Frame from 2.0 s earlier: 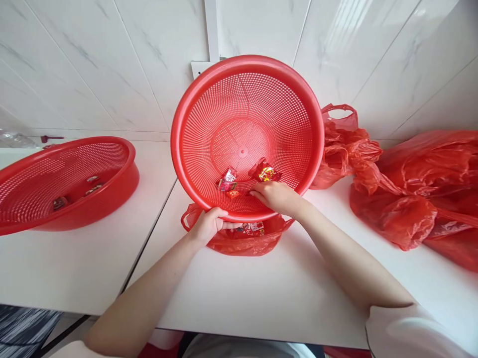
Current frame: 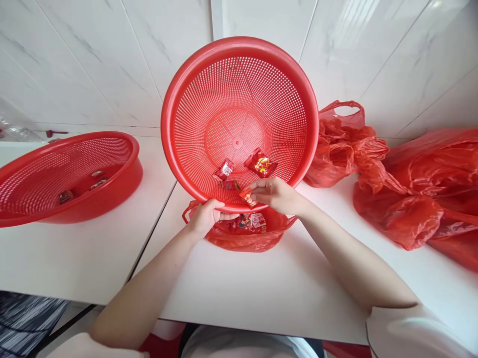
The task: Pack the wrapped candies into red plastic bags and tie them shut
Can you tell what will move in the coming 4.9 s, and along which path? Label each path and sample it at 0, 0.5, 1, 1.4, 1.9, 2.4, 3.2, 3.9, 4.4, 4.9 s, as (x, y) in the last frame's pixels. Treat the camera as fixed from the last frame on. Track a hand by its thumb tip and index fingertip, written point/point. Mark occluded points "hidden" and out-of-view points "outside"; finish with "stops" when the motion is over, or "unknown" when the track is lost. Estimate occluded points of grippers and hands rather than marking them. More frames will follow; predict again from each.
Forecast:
red plastic colander basket: (239, 125) (204, 120) (261, 127) (235, 124) (221, 118) (257, 136) (215, 118) (227, 140) (214, 150) (213, 143)
large red and gold candy packet: (261, 164) (241, 152) (276, 171) (259, 163) (250, 157) (272, 173) (246, 154) (260, 172) (254, 170) (255, 161)
red and white wrapped candy: (225, 170) (210, 166) (235, 175) (235, 183) (228, 178) (249, 198) (223, 212) stops
small orange and red candy: (249, 200) (236, 221) stops
small pink and brown candy: (232, 185) (219, 180) (238, 189) (243, 199) (251, 227) (251, 227) (251, 227) (251, 227) hidden hidden
left hand: (226, 203)/(233, 197) (218, 195)/(226, 193) (236, 212)/(244, 199) (228, 204)/(233, 200) (224, 201)/(232, 195) (234, 210)/(244, 199) (218, 196)/(225, 196) (208, 189)/(212, 185) (191, 176)/(206, 182) unknown
right hand: (250, 199)/(242, 195) (246, 210)/(240, 213) (243, 206)/(234, 187) (250, 201)/(236, 190) (245, 205)/(245, 210) (251, 202)/(238, 195) (258, 181)/(248, 182) (256, 183)/(264, 155) (251, 183)/(258, 151) (246, 178)/(257, 139)

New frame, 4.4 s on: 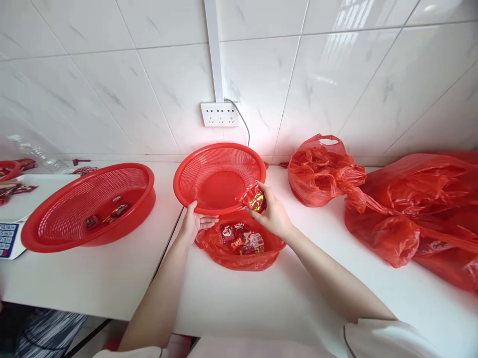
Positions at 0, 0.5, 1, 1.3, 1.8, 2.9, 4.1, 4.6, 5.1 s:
large red and gold candy packet: (253, 198) (253, 195) (252, 215) (252, 214) (251, 218) (258, 217) (256, 225) (253, 231) (254, 237)
right hand: (251, 209)/(256, 182) (246, 209)/(253, 177) (264, 219)/(265, 231) (265, 222)/(269, 234) (258, 225)/(257, 232) (262, 224)/(270, 240) (258, 231)/(252, 232) (254, 236)/(253, 246) (264, 227)/(265, 238)

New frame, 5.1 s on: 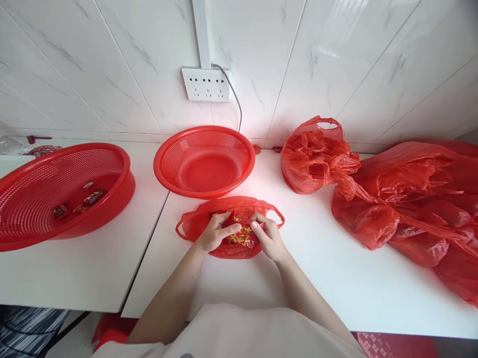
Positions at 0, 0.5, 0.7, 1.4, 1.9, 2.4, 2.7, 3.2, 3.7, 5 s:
red plastic bag: (232, 233) (232, 233) (232, 233) (232, 233) (231, 230) (230, 228) (226, 235) (236, 240) (234, 232) (249, 230)
large red and gold candy packet: (241, 233) (240, 232) (242, 233) (244, 227) (234, 215) (234, 215) hidden hidden hidden hidden
left hand: (240, 225)/(243, 226) (241, 223)/(243, 225) (242, 224)/(244, 228) (216, 213)/(223, 207) (216, 210)/(222, 204) (183, 222)/(179, 228) (160, 188)/(163, 183) (252, 190)/(244, 208) (240, 184)/(246, 199) (240, 203)/(252, 211)
right hand: (252, 220)/(253, 231) (248, 220)/(255, 232) (250, 220)/(257, 234) (253, 217)/(249, 216) (261, 215)/(258, 207) (282, 219)/(278, 203) (302, 181)/(302, 173) (259, 185)/(240, 177) (251, 202)/(251, 199) (256, 189)/(252, 181)

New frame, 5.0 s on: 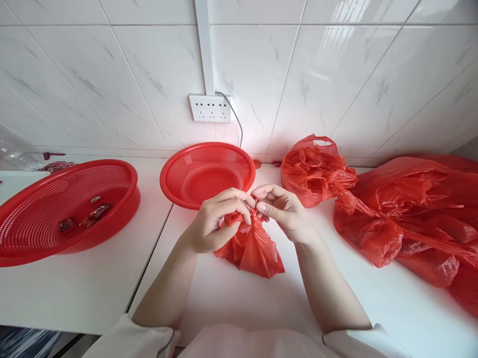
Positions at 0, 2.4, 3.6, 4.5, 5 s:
red plastic colander basket: (208, 175) (204, 175) (37, 246) (80, 223) (80, 223)
red plastic colander basket: (66, 211) (71, 209) hidden hidden (210, 175)
red plastic bag: (252, 245) (236, 247) (236, 247) (235, 249) (383, 227)
left hand: (243, 218)/(254, 225) (121, 226)/(94, 237) unknown
right hand: (258, 205)/(255, 197) (244, 198)/(247, 190) (136, 235)/(137, 221) (236, 251)/(230, 221) (418, 232)/(392, 204)

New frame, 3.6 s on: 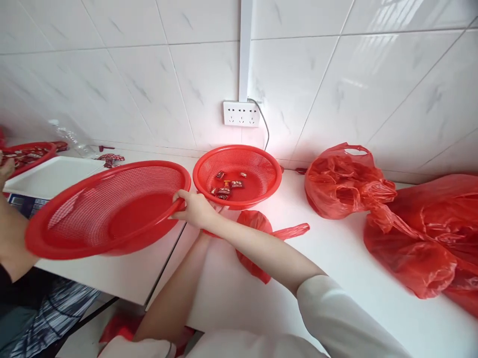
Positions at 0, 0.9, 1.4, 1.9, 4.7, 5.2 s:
red plastic colander basket: (111, 210) (123, 197) stops
red plastic bag: (255, 242) (256, 244) (429, 244) outside hidden hidden
red plastic bag: hidden hidden hidden hidden (294, 295) (249, 247)
right hand: (172, 216)/(173, 205) (256, 247)/(252, 218) outside/(443, 221) (455, 229)/(454, 222) (345, 223)/(327, 239) (274, 259)/(265, 260)

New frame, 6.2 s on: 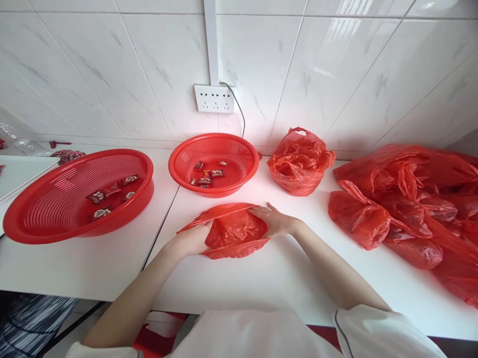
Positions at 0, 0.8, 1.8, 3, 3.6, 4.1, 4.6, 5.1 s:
red plastic colander basket: (214, 164) (214, 164) (221, 162) (247, 153) (251, 160) (248, 151) (197, 140) (219, 144)
red plastic bag: (232, 231) (231, 219) (217, 219) stops
dark red and white wrapped candy: hidden hidden hidden hidden (242, 183) (245, 175) (237, 211) (221, 221)
right hand: (260, 239)/(247, 209) (251, 233)/(246, 203) (243, 202)/(235, 199) (226, 204)/(222, 192) (245, 180)/(238, 185) (243, 181)/(243, 180) (234, 219)/(232, 212) (239, 193)/(236, 192)

